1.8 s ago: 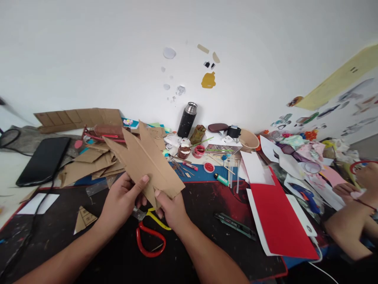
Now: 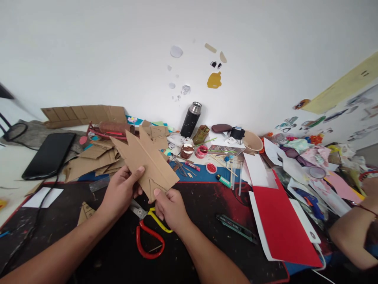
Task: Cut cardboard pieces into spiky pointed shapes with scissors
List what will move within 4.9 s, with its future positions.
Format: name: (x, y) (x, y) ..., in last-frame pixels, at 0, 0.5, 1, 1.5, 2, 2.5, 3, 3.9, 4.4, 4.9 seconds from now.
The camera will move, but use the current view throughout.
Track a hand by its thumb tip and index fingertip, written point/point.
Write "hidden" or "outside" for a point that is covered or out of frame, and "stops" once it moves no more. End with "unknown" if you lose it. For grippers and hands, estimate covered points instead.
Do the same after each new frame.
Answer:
large spiky cardboard cutout: (146, 163) (142, 160) (145, 160) (144, 158) (152, 163) (148, 158) (150, 161) (157, 167) (155, 167) (153, 169)
small cardboard triangle: (154, 189) (152, 186) (156, 189) (156, 189) (160, 197) (160, 188) (160, 189) (161, 194) stops
left hand: (148, 167)/(143, 171) (147, 164)/(139, 169) (149, 168)/(141, 171) (149, 169)/(142, 170) (156, 174)/(150, 175) (153, 173)/(145, 174) (154, 174)/(146, 176) (157, 177)/(152, 180) (160, 180)/(156, 188) (157, 179)/(153, 189)
right hand: (153, 186)/(151, 206) (156, 189)/(150, 204) (157, 187)/(156, 204) (158, 188)/(157, 204) (156, 190)/(154, 193) (160, 186)/(156, 196) (160, 186)/(156, 197) (158, 188)/(157, 194) (159, 188)/(156, 194) (158, 188)/(159, 199)

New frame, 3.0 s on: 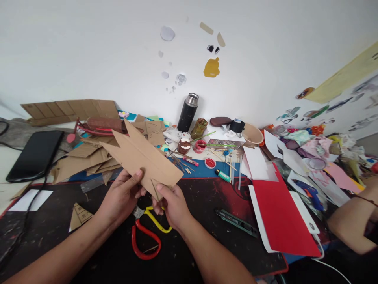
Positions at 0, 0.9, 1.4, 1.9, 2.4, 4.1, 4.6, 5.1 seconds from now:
large spiky cardboard cutout: (144, 159) (152, 164) (150, 164) (149, 166) (147, 167) (144, 166) (118, 147) (135, 153)
small cardboard triangle: (157, 187) (158, 193) (158, 194) (158, 193) (156, 192) (154, 192) (164, 192) (162, 194)
left hand: (148, 172)/(140, 174) (152, 175)/(147, 179) (155, 179)/(151, 186) (152, 177)/(148, 187) (151, 176)/(147, 185) (150, 174)/(144, 183) (128, 157)/(121, 165) (140, 164)/(136, 174)
right hand: (156, 184)/(153, 195) (153, 186)/(153, 193) (154, 187)/(152, 193) (153, 186)/(155, 197) (153, 185)/(156, 198) (151, 183)/(154, 198) (151, 186)/(157, 202) (153, 187)/(154, 201)

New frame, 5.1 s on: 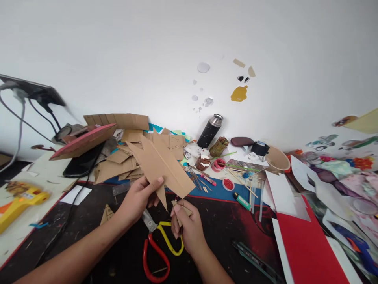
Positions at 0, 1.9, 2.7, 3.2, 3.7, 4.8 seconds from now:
large spiky cardboard cutout: (159, 164) (172, 180) stops
small cardboard triangle: (181, 211) (170, 217) (166, 217) (163, 221) (163, 221) (185, 205)
red and brown cardboard boat model: (84, 141) (89, 139) (120, 127) (125, 131) stops
left hand: (166, 178)/(160, 186) (110, 139)/(104, 132) (131, 132)/(136, 127) (138, 135)/(140, 130) (138, 134)/(142, 130) (156, 181)/(152, 189)
right hand: (175, 203)/(172, 216) (161, 216)/(163, 227) (157, 217)/(158, 222) (153, 223)/(156, 227) (152, 223)/(157, 227) (175, 199)/(170, 208)

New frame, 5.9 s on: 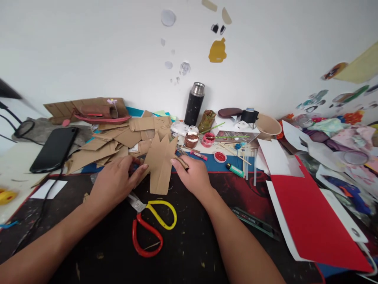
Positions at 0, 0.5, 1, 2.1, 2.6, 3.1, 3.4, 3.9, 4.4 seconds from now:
large spiky cardboard cutout: (160, 162) (159, 162) (160, 163) (131, 130) (130, 134) (144, 146) (140, 148) (113, 131) (121, 135)
small cardboard triangle: (182, 163) (178, 164) (184, 158) (169, 171) hidden hidden hidden (156, 158) (156, 158)
left hand: (145, 166)/(139, 169) (148, 170)/(139, 172) (147, 169)/(139, 173) (121, 142)/(118, 141) (136, 153)/(136, 151) (136, 150)/(138, 153) (135, 149)/(132, 156) (104, 132)/(105, 140) (107, 135)/(109, 143)
right hand: (172, 160)/(179, 171) (170, 164)/(176, 170) (175, 158)/(182, 168) (160, 172)/(171, 181) (167, 157)/(165, 160) (167, 158)/(172, 171) (165, 158)/(172, 173) (129, 222)/(139, 207) (150, 234)/(151, 218)

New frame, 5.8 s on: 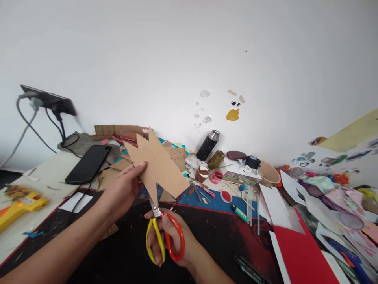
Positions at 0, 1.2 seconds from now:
red and yellow scissors: (159, 222) (164, 232)
right hand: (165, 214)/(144, 217) (166, 248)/(144, 229)

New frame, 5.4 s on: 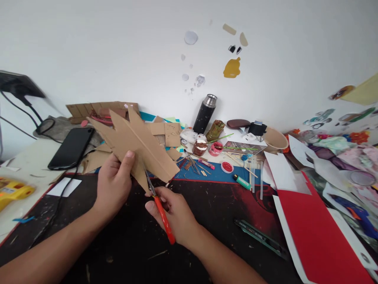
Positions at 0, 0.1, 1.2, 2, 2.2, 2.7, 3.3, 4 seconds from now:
large spiky cardboard cutout: hidden (119, 138) (140, 147) (146, 151) (146, 151) (147, 152) (147, 154) (144, 154)
red and yellow scissors: (158, 204) (154, 212) (158, 208) (161, 204) (161, 204) (161, 202) (162, 201) (160, 203)
right hand: (138, 207)/(142, 199) (132, 219)/(139, 206) (139, 214)/(142, 204) (144, 203)/(144, 202) (146, 203)/(144, 202) (146, 203)/(145, 204) (143, 200)/(148, 205) (139, 206)/(145, 206)

